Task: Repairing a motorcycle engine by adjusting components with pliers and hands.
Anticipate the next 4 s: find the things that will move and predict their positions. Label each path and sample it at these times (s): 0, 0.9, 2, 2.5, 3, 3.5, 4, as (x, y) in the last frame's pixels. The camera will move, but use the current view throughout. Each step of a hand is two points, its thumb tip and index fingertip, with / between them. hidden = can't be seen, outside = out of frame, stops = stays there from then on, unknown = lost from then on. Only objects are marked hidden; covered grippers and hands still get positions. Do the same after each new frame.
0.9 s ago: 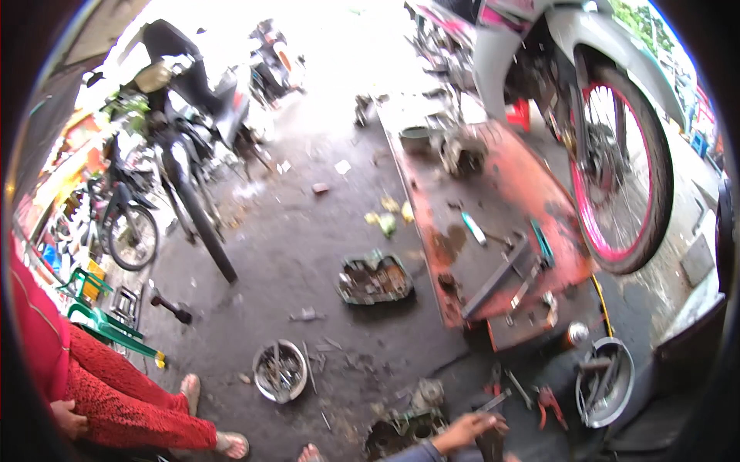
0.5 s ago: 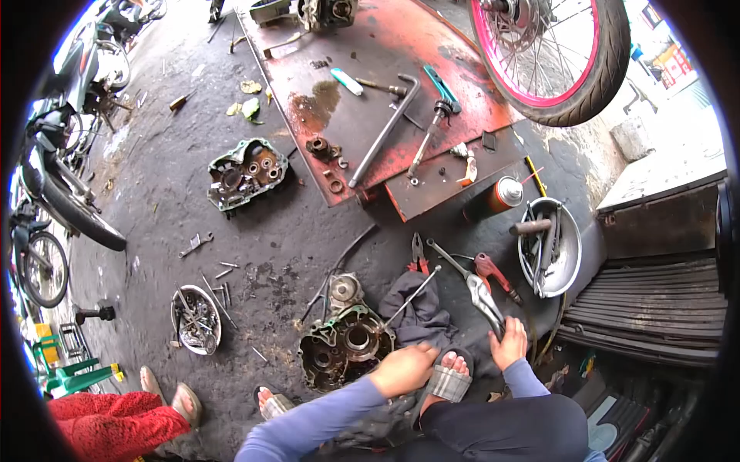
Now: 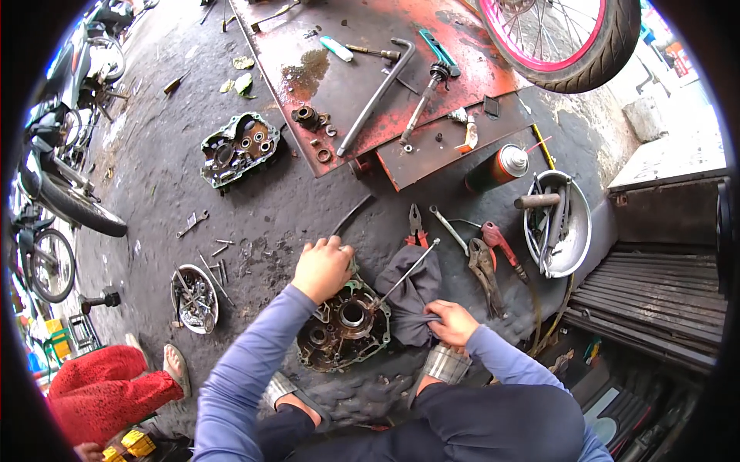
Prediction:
engine crankcase with long stud: (343, 322) (326, 303) hidden hidden hidden hidden hidden
dark grey rag: (410, 295) (426, 300) hidden hidden hidden hidden outside
left hand: (349, 266)/(347, 254) (295, 260)/(289, 246) unknown
right hand: (432, 326)/(427, 310) (454, 299)/(456, 291) unknown

